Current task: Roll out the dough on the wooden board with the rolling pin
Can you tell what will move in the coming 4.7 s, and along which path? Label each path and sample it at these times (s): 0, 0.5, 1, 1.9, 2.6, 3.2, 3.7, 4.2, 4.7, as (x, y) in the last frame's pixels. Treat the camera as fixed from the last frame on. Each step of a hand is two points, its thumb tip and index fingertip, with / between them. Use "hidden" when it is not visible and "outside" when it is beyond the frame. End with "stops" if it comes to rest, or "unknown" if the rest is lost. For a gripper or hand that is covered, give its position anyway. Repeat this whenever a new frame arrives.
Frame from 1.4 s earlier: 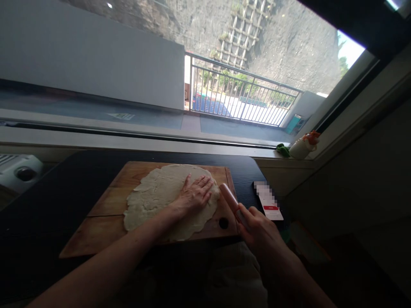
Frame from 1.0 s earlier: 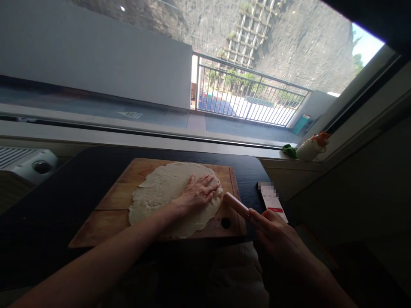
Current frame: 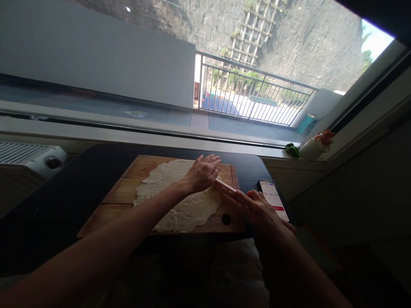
wooden rolling pin with red label: (232, 192) (240, 201) (244, 211) (200, 183) (201, 187) (198, 193) (199, 189) (200, 182) (201, 181)
left hand: (218, 169)/(221, 162) (233, 184)/(234, 176) (232, 189)/(234, 177) (193, 171)/(194, 162) (192, 178)/(193, 167) (188, 179)/(184, 165) (190, 179)/(186, 167) (194, 166)/(189, 157) (195, 166)/(189, 157)
right hand: (248, 211)/(237, 194) (253, 212)/(244, 197) (265, 229)/(255, 209) (218, 169)/(219, 166) (215, 181)/(222, 170) (212, 194)/(217, 179) (213, 191)/(218, 177) (216, 166)/(222, 159) (217, 166)/(223, 160)

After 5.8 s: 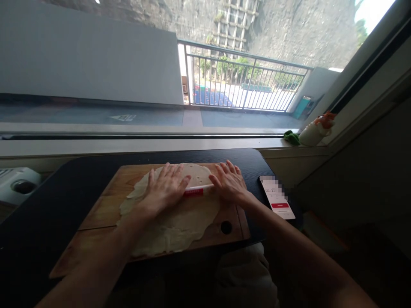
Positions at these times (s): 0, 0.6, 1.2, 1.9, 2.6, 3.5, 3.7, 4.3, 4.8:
wooden rolling pin with red label: (195, 190) (202, 211) (178, 225) (200, 240) (215, 238) (209, 239) (224, 233) (211, 224) (216, 229)
left hand: (188, 178)/(182, 166) (184, 220)/(184, 199) (159, 255)/(167, 229) (185, 283)/(200, 248) outside/(218, 253) (213, 307)/(202, 247) outside/(226, 251) (224, 290)/(216, 233) (226, 291)/(212, 244)
right hand: (211, 176)/(216, 166) (222, 218)/(222, 195) (188, 179)/(187, 169) (207, 197)/(202, 185) (223, 201)/(217, 185) (194, 196)/(191, 183) (223, 195)/(216, 181) (193, 173)/(195, 165) (186, 174)/(190, 164)

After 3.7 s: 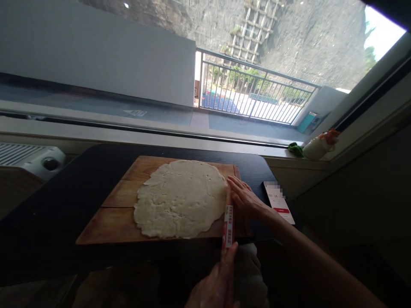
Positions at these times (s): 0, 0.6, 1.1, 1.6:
wooden rolling pin with red label: (229, 227) (217, 218) (221, 223) (220, 220)
left hand: (223, 306)/(230, 243) (226, 278)/(222, 226) (227, 279)/(216, 237) (226, 268)/(214, 230)
right hand: (230, 193)/(224, 180) (204, 170)/(205, 163) (197, 170)/(200, 162) (208, 171)/(208, 161)

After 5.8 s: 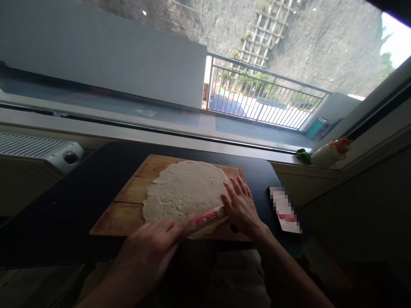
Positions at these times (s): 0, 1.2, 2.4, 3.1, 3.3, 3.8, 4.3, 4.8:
wooden rolling pin with red label: (204, 220) (247, 179) hidden (226, 175) (226, 175) (227, 178) (227, 187) (234, 189)
flat sheet of pale dough: (186, 194) (188, 200) (170, 203) (167, 205) (168, 205) (165, 208) (161, 207) (161, 199)
left hand: (177, 240)/(191, 221) (167, 173)/(159, 176) (155, 166)/(150, 172) (166, 168)/(166, 164) (180, 170)/(178, 166) (178, 168)/(180, 168) (186, 172)/(186, 174) (180, 160)/(176, 162)
right hand: (222, 197)/(223, 183) (236, 169)/(236, 176) unknown

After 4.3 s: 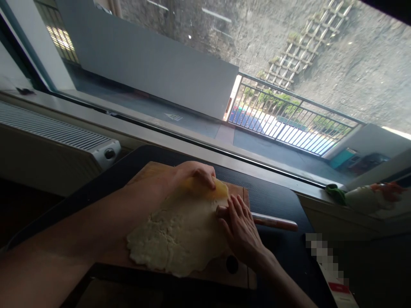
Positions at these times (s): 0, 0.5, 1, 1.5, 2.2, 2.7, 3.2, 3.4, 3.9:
wooden rolling pin with red label: (256, 218) (264, 222) (265, 225) (265, 225) (267, 225) (267, 226) (267, 227) (257, 220) (247, 220)
flat sheet of pale dough: (184, 225) (184, 214) stops
left hand: (214, 191)/(213, 192) (209, 176)/(203, 177) (178, 179)/(177, 179) (175, 185)/(174, 184) (168, 196)/(164, 192) (164, 198)/(163, 194) (162, 203)/(164, 197) (160, 208)/(163, 200) (165, 205)/(165, 200)
right hand: (225, 212)/(229, 193) (243, 214)/(237, 203) (239, 212)/(235, 203) (237, 211)/(235, 202) (237, 211)/(236, 203) (238, 211)/(236, 203) (238, 209)/(237, 202) (238, 204)/(237, 200) (230, 203)/(231, 197)

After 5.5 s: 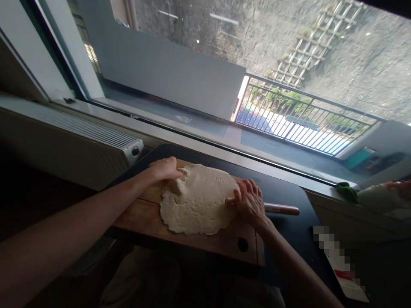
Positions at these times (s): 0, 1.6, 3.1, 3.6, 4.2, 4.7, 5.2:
wooden rolling pin with red label: (262, 207) (266, 213) (254, 201) (254, 197) (260, 208) (263, 210) (261, 205)
flat sheet of pale dough: (198, 200) (199, 189) (194, 198) (195, 197) (198, 195) (194, 197) (195, 195)
left hand: (186, 175)/(177, 171) (206, 163)/(201, 162) (184, 173)/(181, 174) (193, 163)/(189, 168) (182, 182)/(179, 180) (168, 184)/(163, 179) (197, 229)/(200, 227)
right hand: (237, 190)/(238, 182) (248, 206)/(250, 205) (225, 180)/(224, 175) (229, 178)/(228, 171) (250, 208)/(243, 198) (254, 207)/(252, 207) (255, 207)/(252, 205)

